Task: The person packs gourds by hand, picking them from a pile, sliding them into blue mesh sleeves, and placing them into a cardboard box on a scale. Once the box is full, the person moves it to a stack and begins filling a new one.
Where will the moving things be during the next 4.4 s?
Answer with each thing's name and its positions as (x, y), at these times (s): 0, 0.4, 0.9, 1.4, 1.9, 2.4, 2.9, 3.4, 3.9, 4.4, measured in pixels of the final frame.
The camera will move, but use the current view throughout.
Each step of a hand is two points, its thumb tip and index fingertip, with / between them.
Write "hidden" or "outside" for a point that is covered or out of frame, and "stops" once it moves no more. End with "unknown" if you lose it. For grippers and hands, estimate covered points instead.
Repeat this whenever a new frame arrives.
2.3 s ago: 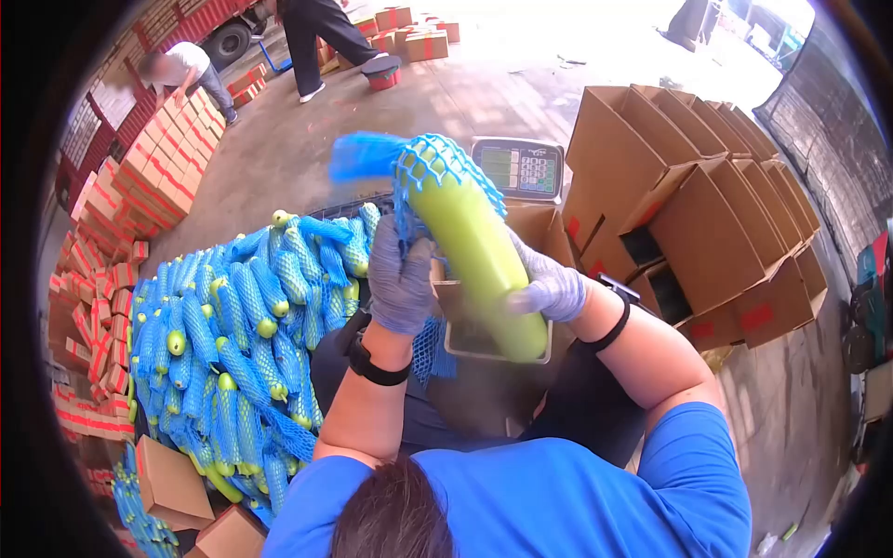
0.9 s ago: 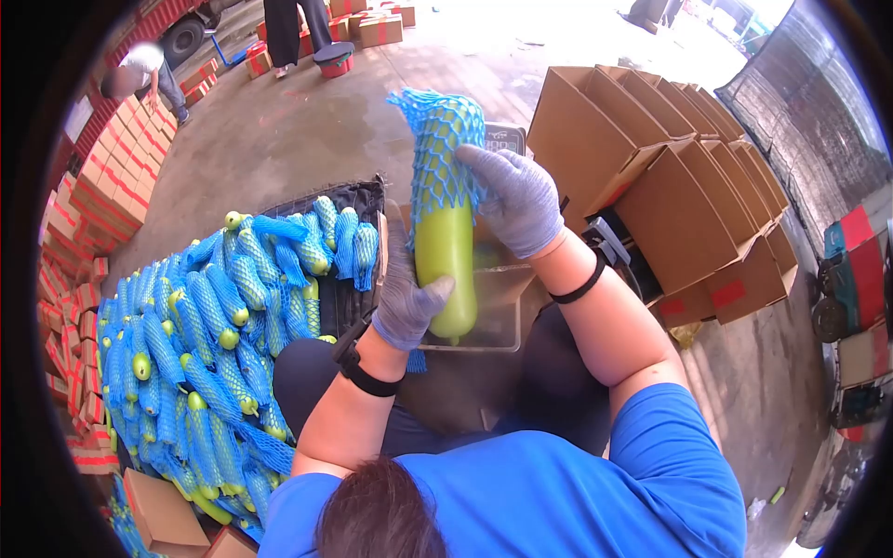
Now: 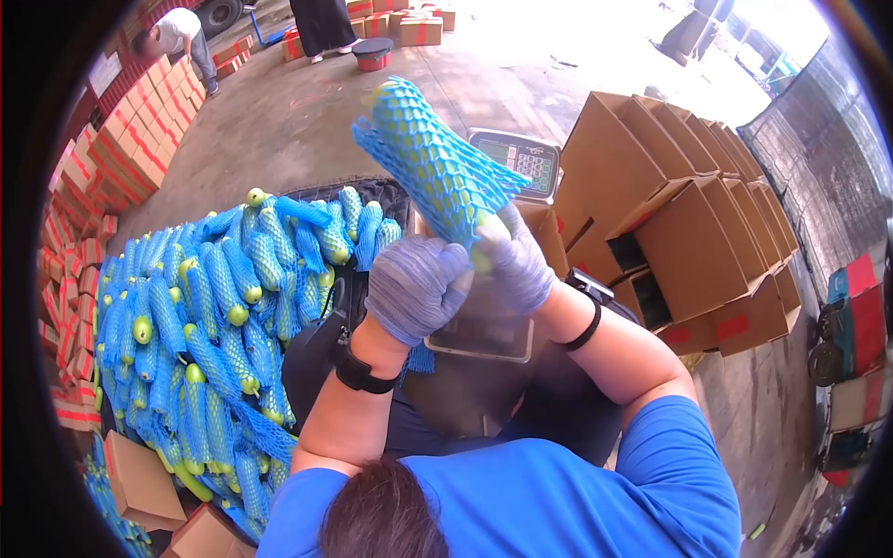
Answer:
green gourd sleeved in blue mesh: (435, 170) (369, 213) (426, 175) (471, 264) (461, 300) (467, 279) stops
green gourd sleeved in blue mesh: hidden hidden hidden hidden hidden (219, 251) (216, 269) (227, 282) (285, 232) (477, 225)
left hand: (472, 268)/(455, 265) (362, 203)/(380, 186) (454, 255)/(434, 196) (408, 291)/(398, 281) (409, 278)/(404, 282) (321, 282)/(332, 282) (238, 287)/(223, 311) (216, 282)/(229, 291) (281, 281)/(279, 258) (386, 202)/(400, 221)
right hand: (471, 241)/(470, 198) (422, 281)/(443, 224) (416, 223)/(405, 144) (480, 284)/(474, 256) (478, 299)/(477, 290) (482, 256)/(471, 236) (505, 257)/(499, 244) (498, 249)/(489, 235) (470, 243)/(444, 214) (514, 254)/(509, 220)

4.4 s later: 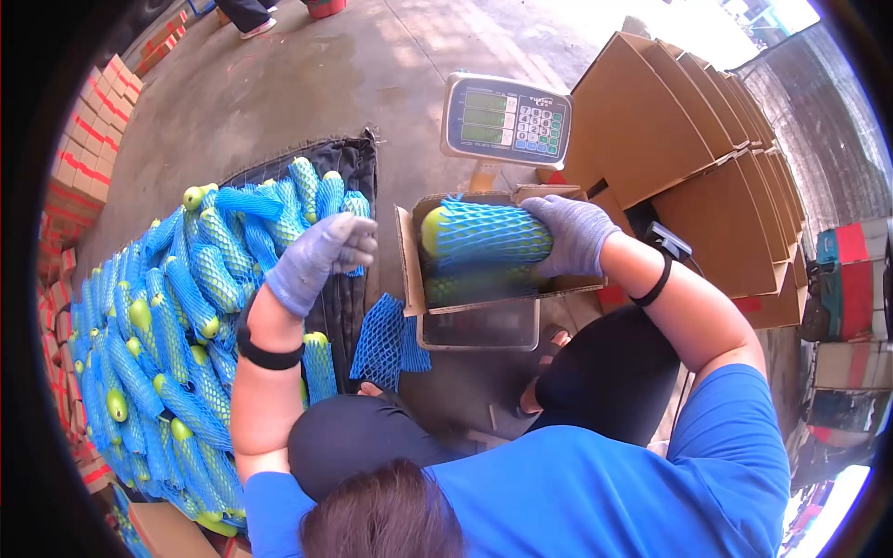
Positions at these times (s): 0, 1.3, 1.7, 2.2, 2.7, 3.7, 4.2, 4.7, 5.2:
green gourd sleeved in blue mesh: (357, 212) (357, 212) (357, 212) (357, 212) (353, 213) (332, 208) (467, 279) (471, 278) (442, 284)
left hand: (346, 214)/(371, 229) (302, 267)/(323, 266) (335, 289)/(348, 298) (329, 388)/(318, 385) (374, 227)/(340, 199) (346, 254)/(341, 190) (412, 259)/(391, 229) (387, 248)/(372, 227) (394, 250)/(389, 263)
right hand: (534, 261)/(524, 211) (542, 303)/(535, 267) (514, 265)/(508, 234) (511, 253)/(504, 222) (491, 239)/(484, 205) (433, 279)/(405, 164) (496, 295)/(471, 253) (496, 265)/(495, 254) (455, 301)/(455, 304)

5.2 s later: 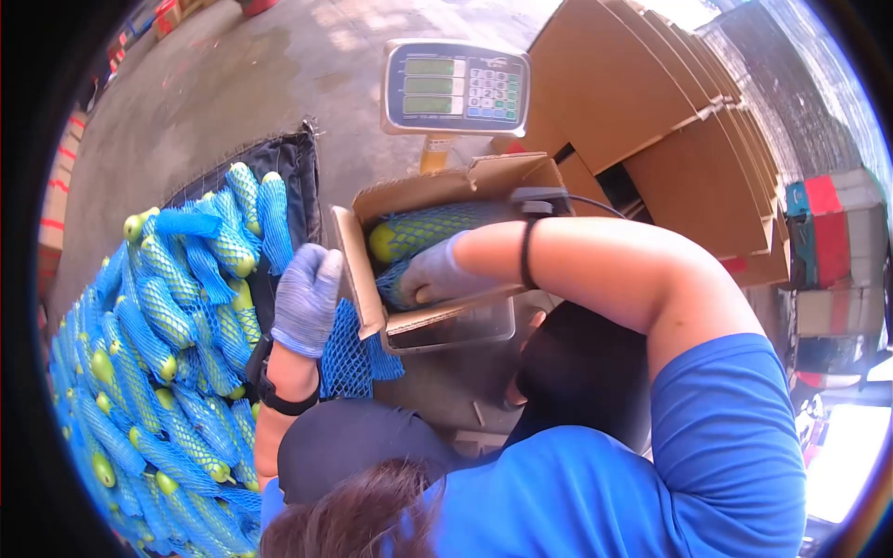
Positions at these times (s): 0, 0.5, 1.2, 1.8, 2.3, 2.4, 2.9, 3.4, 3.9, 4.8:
green gourd sleeved in blue mesh: (430, 230) (430, 230) (677, 312) (666, 308) (665, 285) (665, 285) hidden hidden hidden hidden
green gourd sleeved in blue mesh: (400, 283) (417, 262) (663, 347) (668, 331) (671, 306) (671, 306) hidden hidden hidden hidden
open cardboard box: (446, 244) (448, 233) (681, 318) (682, 311) (656, 294) (642, 288) hidden hidden hidden hidden
open cardboard box: hidden hidden hidden hidden hidden hidden hidden outside outside (375, 295)
left hand: (335, 254)/(332, 271) (356, 260)/(331, 273) (688, 360)/(666, 371) (655, 361)/(642, 356) (707, 305)/(705, 288) (727, 268)/(720, 254) outside outside outside (296, 499)/(266, 504)
right hand: (417, 301)/(418, 304) (555, 253)/(565, 244) (749, 348)/(740, 341) (743, 307)/(741, 304) (681, 317)/(687, 313) (651, 316)/(655, 308) (690, 274)/(709, 244) (390, 368)/(337, 309) (378, 427)/(345, 392) (479, 206)/(460, 201)

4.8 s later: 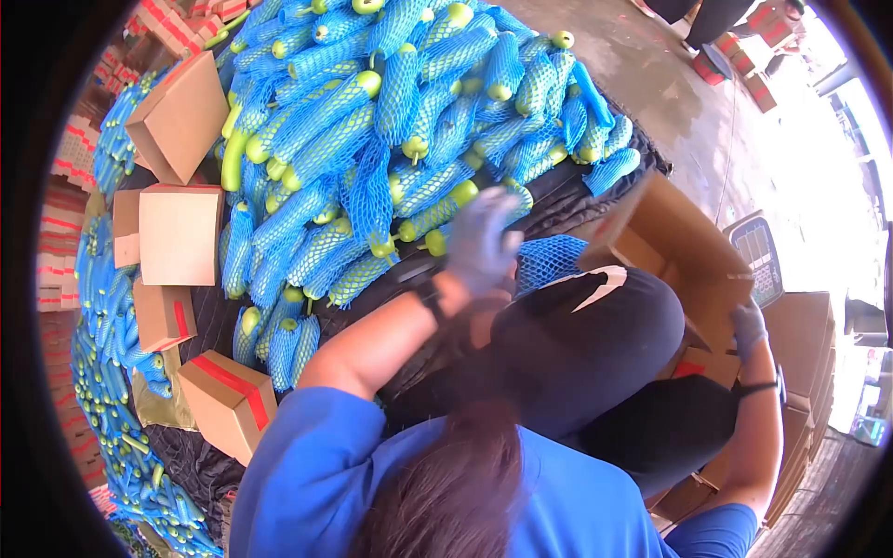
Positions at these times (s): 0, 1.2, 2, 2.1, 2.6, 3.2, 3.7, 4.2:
open cardboard box: (670, 265) (674, 320) stops
green gourd sleeved in blue mesh: (398, 95) (401, 72) (752, 260) (764, 288) hidden hidden (674, 307) (674, 307)
green gourd sleeved in blue mesh: (324, 119) (324, 119) (324, 119) (324, 119) (324, 119) (326, 108) (310, 40) (787, 219)
left hand: (515, 232)/(512, 199) (413, 91)/(391, 100) (687, 268)/(727, 221) (647, 225)/(661, 188) (327, 137)/(311, 116) (339, 124)/(322, 90) (238, 16)/outside (828, 242)/(817, 200)
right hand: (733, 303)/(728, 293) (748, 350)/(757, 328) (711, 289)/(729, 248) (730, 321)/(742, 279) (640, 321)/(650, 297) (659, 301)/(660, 288) (737, 292)/(739, 259) (751, 308)/(786, 239)

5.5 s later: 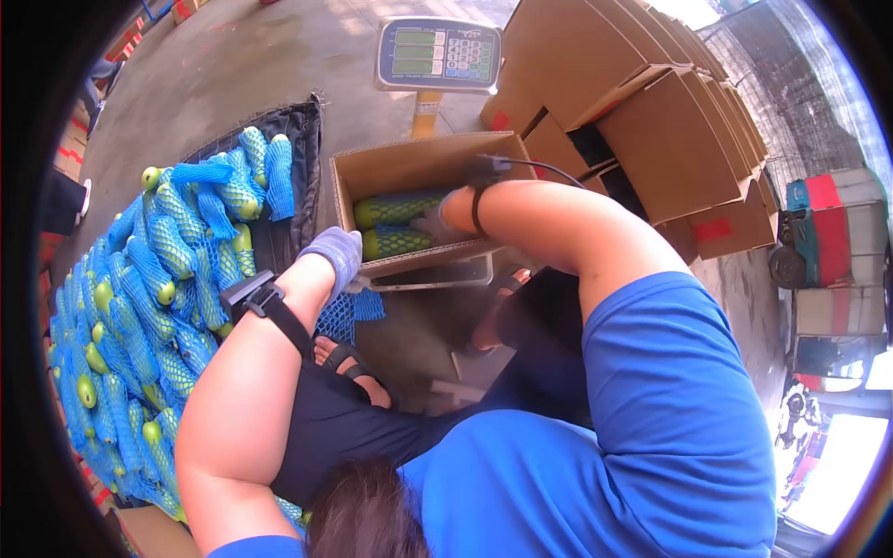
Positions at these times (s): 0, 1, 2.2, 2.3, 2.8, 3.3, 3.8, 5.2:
green gourd sleeved in blue mesh: hidden hidden (57, 310) (98, 207) (402, 211) (405, 203) stops
left hand: (359, 249)/(355, 257) (322, 229)/(312, 228) (99, 359)/(75, 273) (139, 291)/(133, 153) (170, 172)/(177, 163) (114, 196)/(140, 176) (179, 418)/(184, 398) (152, 351)/(128, 362)
right hand: (430, 236)/(424, 221) (449, 238)/(437, 220) (244, 321)/(113, 164) (233, 288)/(139, 122) (462, 220)/(435, 188) (442, 236)/(419, 202) (475, 270)/(425, 234) (453, 229)/(409, 195)

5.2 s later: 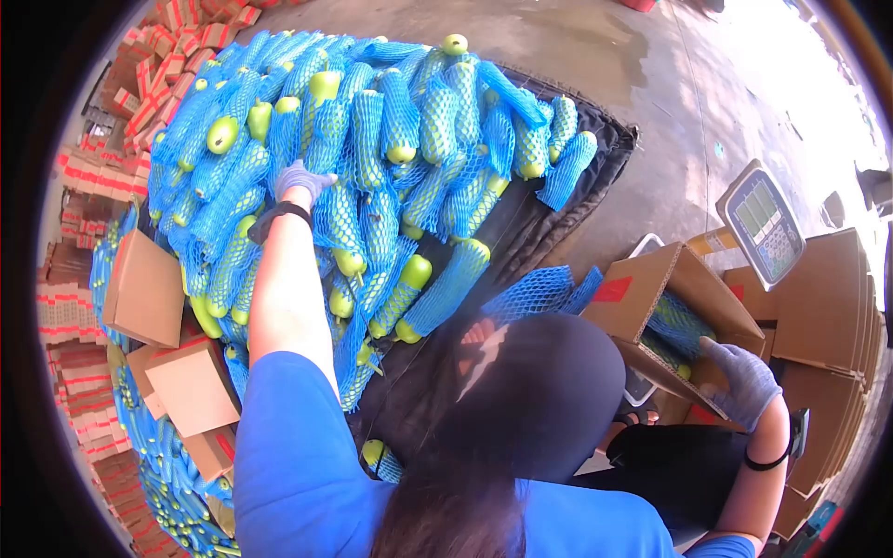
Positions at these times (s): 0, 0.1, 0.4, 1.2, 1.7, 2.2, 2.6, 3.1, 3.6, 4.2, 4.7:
green gourd sleeved in blue mesh: (325, 139) (326, 150) (351, 146) (675, 350) (682, 368) (656, 343) (651, 340) (670, 353) stops
left hand: (331, 177)/(294, 158) (331, 170)/(321, 175) (351, 186)/(373, 146) (594, 254)/(588, 250) (653, 272)/(632, 272) (649, 278)/(621, 277) (648, 282)/(624, 278) (655, 246)/(626, 255) (642, 241)/(606, 248) (683, 230)/(639, 225) (316, 309)/(339, 316)
right hand: (708, 392)/(709, 343) (705, 394)/(705, 342) (704, 387)/(707, 337) (671, 371)/(681, 332) (727, 357)/(729, 351) (679, 369)/(679, 360) (677, 379)/(682, 369) (717, 359)/(724, 355) (746, 358)/(749, 356) (681, 383)/(692, 357) (676, 375)/(685, 359)

